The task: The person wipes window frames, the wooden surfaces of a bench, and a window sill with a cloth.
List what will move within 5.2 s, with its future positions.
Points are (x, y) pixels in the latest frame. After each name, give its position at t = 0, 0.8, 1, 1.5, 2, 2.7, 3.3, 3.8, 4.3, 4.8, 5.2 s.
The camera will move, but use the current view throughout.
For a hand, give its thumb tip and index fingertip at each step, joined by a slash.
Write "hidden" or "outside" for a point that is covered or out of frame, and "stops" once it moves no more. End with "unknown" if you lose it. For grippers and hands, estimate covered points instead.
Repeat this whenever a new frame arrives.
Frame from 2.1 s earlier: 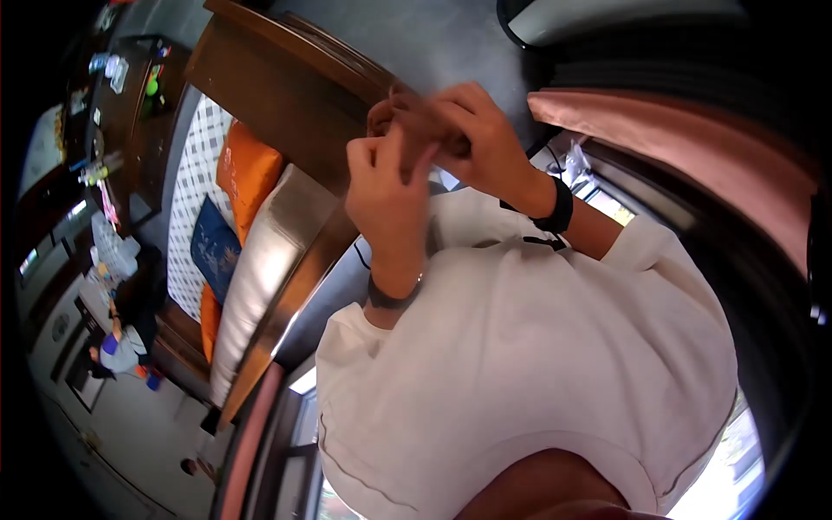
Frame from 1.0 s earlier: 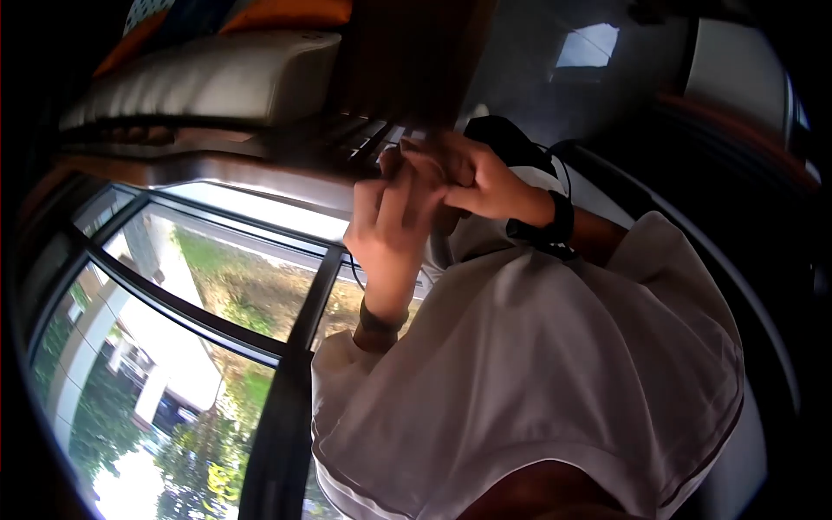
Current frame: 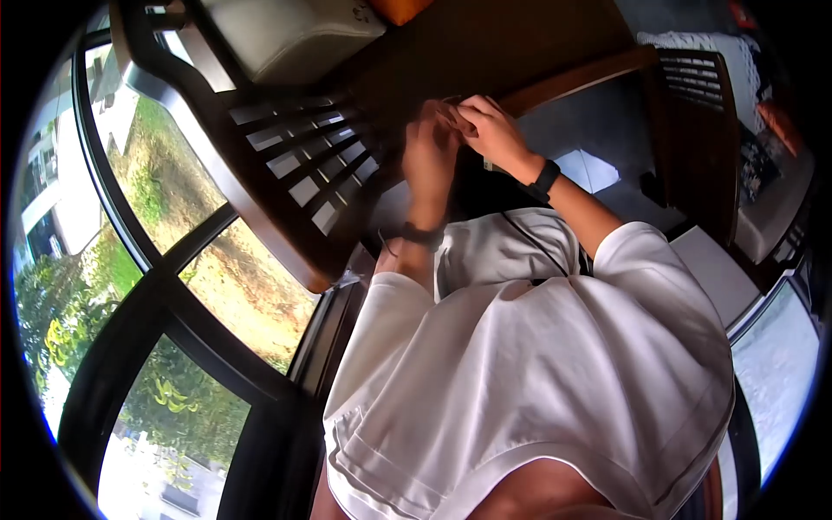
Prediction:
brown cloth: (451, 118) (371, 101) (372, 77) (435, 57) (422, 78) (440, 61) (360, 100) (367, 101) (446, 86) (434, 97) (445, 49)
left hand: (452, 133)/(435, 112) (363, 100)/(361, 102) (363, 75)/(359, 76) (432, 59)/(432, 60) (421, 76)/(420, 82) (438, 65)/(441, 64) (360, 93)/(360, 103) (365, 109)/(364, 114) (439, 96)/(441, 99) (434, 104)/(431, 108) (446, 48)/(444, 51)
right hand: (462, 127)/(457, 115) (381, 101)/(377, 99) (382, 75)/(381, 75) (454, 57)/(444, 53) (435, 80)/(432, 78) (462, 61)/(448, 55) (374, 94)/(374, 94) (367, 90)/(368, 92) (464, 85)/(449, 82) (448, 94)/(440, 92) (453, 43)/(456, 48)

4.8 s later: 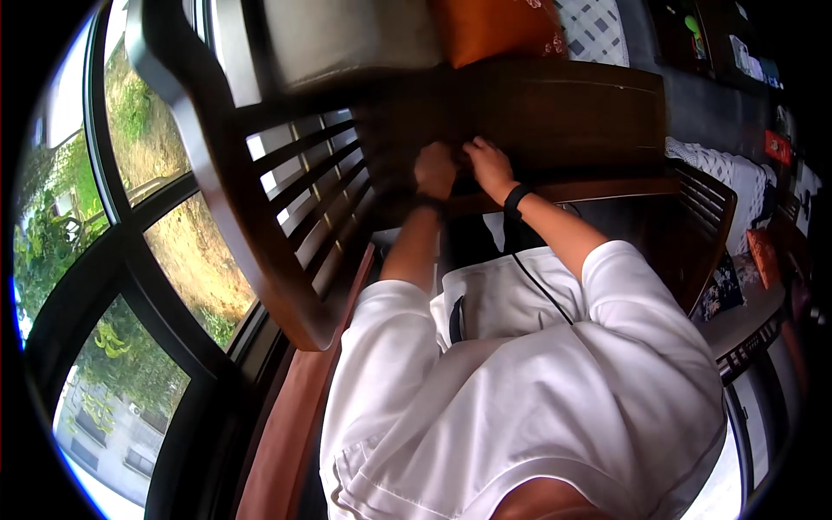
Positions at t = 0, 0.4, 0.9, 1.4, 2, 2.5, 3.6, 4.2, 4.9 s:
brown cloth: (458, 153) (490, 112) (609, 116) (656, 90) (634, 145) (599, 144) (507, 148) (654, 181) (710, 255)
left hand: (454, 160)/(449, 161) (491, 113)/(488, 113) (608, 118)/(606, 122) (658, 93)/(658, 93) (631, 154)/(625, 151) (605, 151)/(595, 148) (532, 161)/(520, 159) (647, 193)/(643, 184) (708, 257)/(708, 249)
right hand: (472, 158)/(465, 151) (500, 109)/(500, 112) (619, 126)/(614, 115) (660, 92)/(656, 87) (644, 147)/(642, 150) (608, 146)/(604, 147) (506, 153)/(505, 155) (656, 193)/(659, 187) (707, 265)/(712, 260)

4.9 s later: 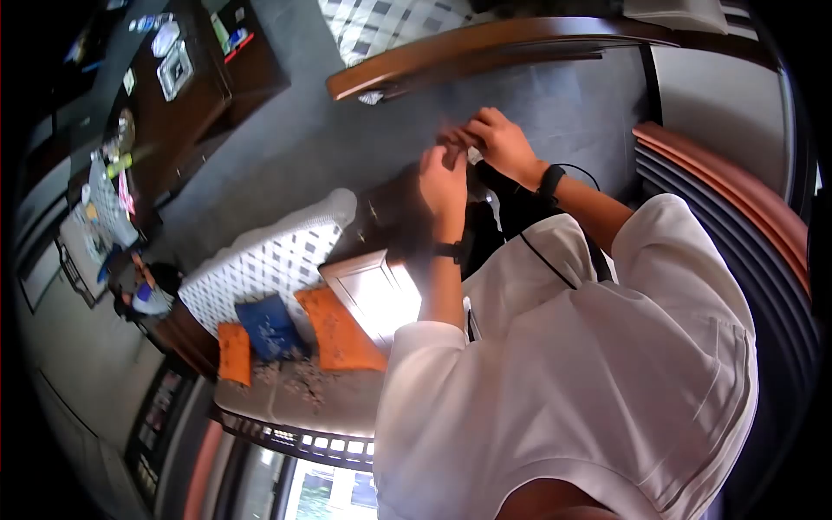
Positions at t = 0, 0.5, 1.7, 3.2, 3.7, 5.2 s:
brown cloth: (455, 139) (364, 72) (617, 31) (575, 45) (532, 50) (577, 49)
left hand: (460, 152)/(448, 153) (367, 98)/(360, 88) (615, 40)/(619, 31) (566, 55)/(573, 53) (526, 60)/(529, 58) (569, 56)/(574, 53)
right hand: (476, 139)/(463, 129) (383, 88)/(374, 76) (620, 51)/(617, 26) (568, 48)/(580, 44) (530, 52)/(535, 48) (573, 50)/(581, 46)

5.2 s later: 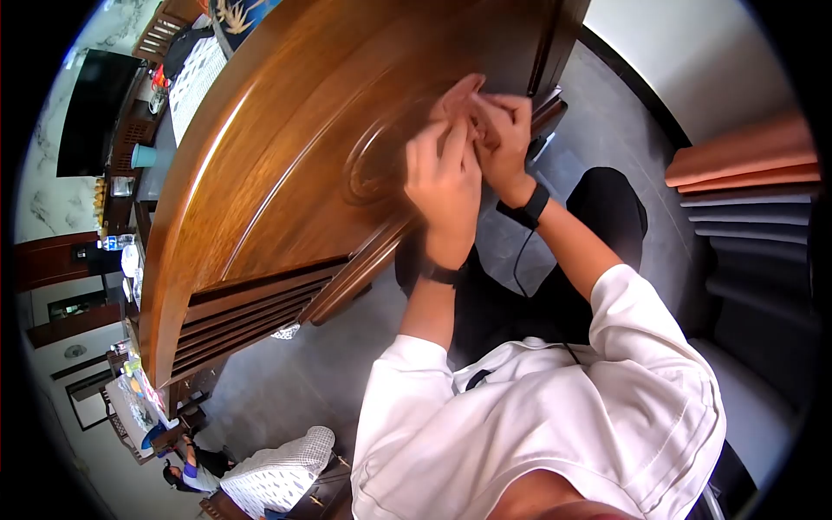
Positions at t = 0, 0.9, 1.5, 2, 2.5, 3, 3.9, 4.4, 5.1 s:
brown cloth: (465, 109) (552, 36) (461, 66) (418, 190) (427, 198) (402, 218) (518, 126) (474, 166) (457, 181)
left hand: (459, 137)/(459, 121) (557, 53)/(553, 41) (465, 98)/(457, 70) (416, 206)/(410, 200) (420, 209)/(421, 201) (400, 229)/(401, 223) (513, 136)/(514, 134) (470, 180)/(467, 176) (455, 185)/(453, 186)
right hand: (467, 118)/(468, 97) (555, 45)/(554, 25) (474, 73)/(476, 50) (428, 194)/(416, 183) (442, 200)/(433, 190) (415, 222)/(408, 219) (524, 137)/(522, 128) (483, 178)/(478, 169) (466, 188)/(462, 181)

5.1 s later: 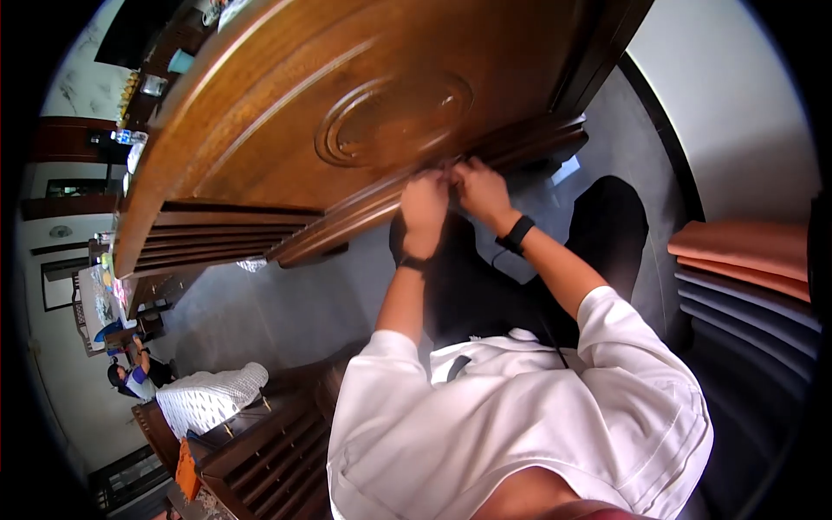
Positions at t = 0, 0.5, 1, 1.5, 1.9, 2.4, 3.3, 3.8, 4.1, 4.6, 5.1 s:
brown cloth: (449, 173) (429, 152) hidden hidden hidden hidden hidden hidden hidden hidden hidden
left hand: (444, 175)/(443, 176) (425, 185)/(418, 175) unknown

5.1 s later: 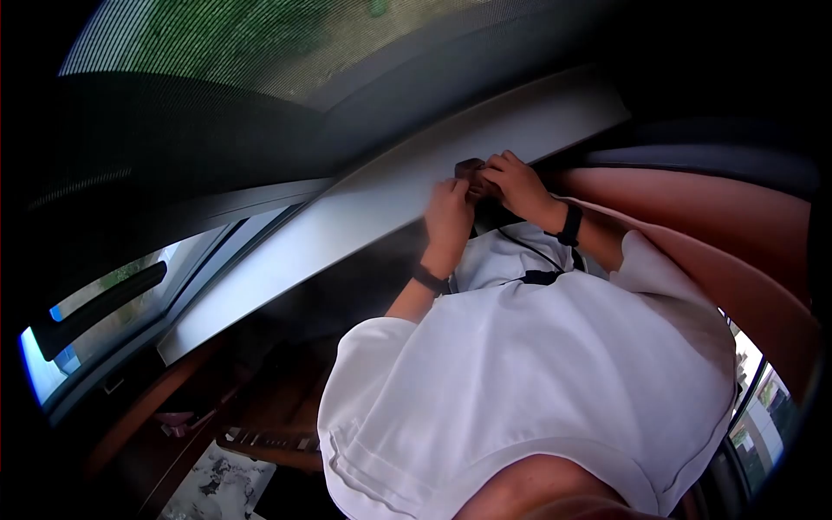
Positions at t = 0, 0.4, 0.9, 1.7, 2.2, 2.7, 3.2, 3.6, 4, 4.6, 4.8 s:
brown cloth: (474, 179) (512, 116) (573, 117) (578, 131) (680, 19) (645, 31) outside (559, 46) (222, 226) (145, 275) (143, 260)
left hand: (466, 198)/(468, 188) (506, 123)/(503, 120) (571, 128)/(569, 119) (573, 137)/(576, 126) (678, 38)/(696, 8) (650, 44)/(669, 19) (687, 18)/outside (553, 85)/(563, 48) (241, 245)/(209, 242) (162, 275)/(138, 275) (155, 268)/(134, 269)
right hand: (496, 188)/(484, 180) (529, 117)/(516, 109) (588, 123)/(574, 114) (595, 137)/(581, 124) (673, 23)/(682, 1) (622, 32)/(630, 15) (690, 14)/outside (561, 56)/(569, 34) (254, 222)/(215, 225) (156, 271)/(134, 280) (157, 253)/(139, 258)

